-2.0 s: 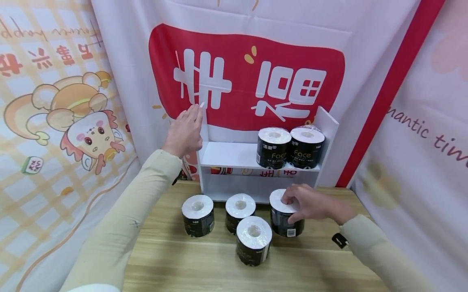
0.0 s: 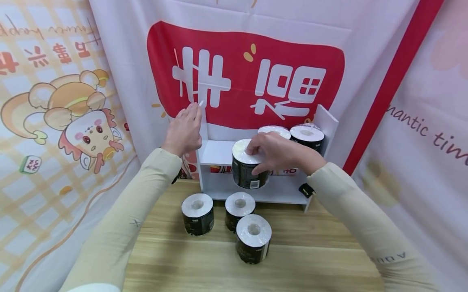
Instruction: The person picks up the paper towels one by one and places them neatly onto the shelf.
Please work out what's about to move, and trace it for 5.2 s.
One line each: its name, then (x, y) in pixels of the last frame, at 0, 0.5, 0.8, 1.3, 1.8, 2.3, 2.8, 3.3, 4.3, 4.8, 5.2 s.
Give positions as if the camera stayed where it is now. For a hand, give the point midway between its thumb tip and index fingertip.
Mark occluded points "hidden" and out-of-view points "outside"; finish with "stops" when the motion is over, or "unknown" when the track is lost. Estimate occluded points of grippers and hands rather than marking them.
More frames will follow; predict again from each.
black-wrapped paper roll: (250, 164) (243, 149) (241, 142) (240, 137) (240, 140) (240, 145) stops
right hand: (246, 165) (238, 149) (236, 143) (235, 138) (234, 141) (234, 145) (234, 147) (234, 145) (238, 142) (247, 140) (256, 146)

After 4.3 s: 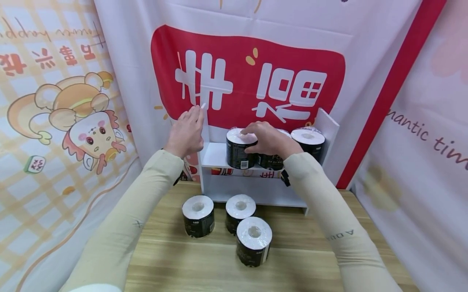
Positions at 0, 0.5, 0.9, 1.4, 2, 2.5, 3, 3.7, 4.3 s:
right hand: (239, 144) (248, 143) (257, 148) (260, 164) (262, 182) (260, 200) (260, 214) (258, 232) (254, 244)

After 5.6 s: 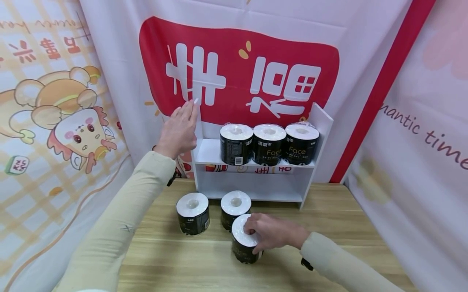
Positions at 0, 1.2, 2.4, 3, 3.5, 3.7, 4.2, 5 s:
black-wrapped paper roll: (248, 238) (258, 240) (283, 226) (294, 216) (295, 204) (294, 200) (292, 194) (290, 190)
right hand: (248, 244) (259, 243) (283, 228) (294, 219) (293, 206) (292, 203) (290, 198) (288, 195)

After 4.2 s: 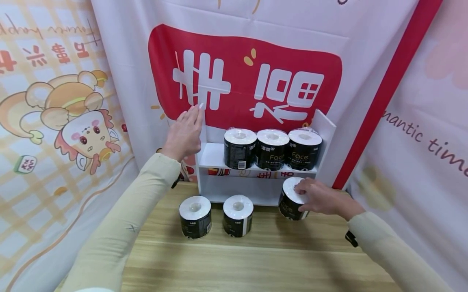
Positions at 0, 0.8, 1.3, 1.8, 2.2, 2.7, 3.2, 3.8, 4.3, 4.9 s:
black-wrapped paper roll: (295, 199) (293, 195) (292, 192) stops
right hand: (292, 202) (291, 200) (291, 197) (290, 195) (289, 194) (289, 192) (287, 189) (288, 188) (284, 190) (266, 195)

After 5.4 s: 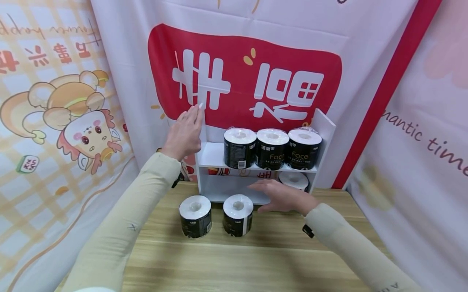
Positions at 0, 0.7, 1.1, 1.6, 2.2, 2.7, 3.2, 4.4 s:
right hand: (249, 199) (236, 208) (235, 213) (236, 216) (232, 219) (231, 218) (232, 218) (238, 217)

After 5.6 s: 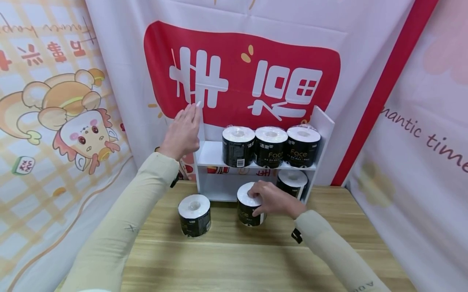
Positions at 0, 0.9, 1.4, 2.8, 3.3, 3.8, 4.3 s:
black-wrapped paper roll: (252, 204) (262, 194) (264, 188) stops
right hand: (247, 206) (258, 197) (260, 193) (258, 188) (257, 184) (259, 184) (256, 187)

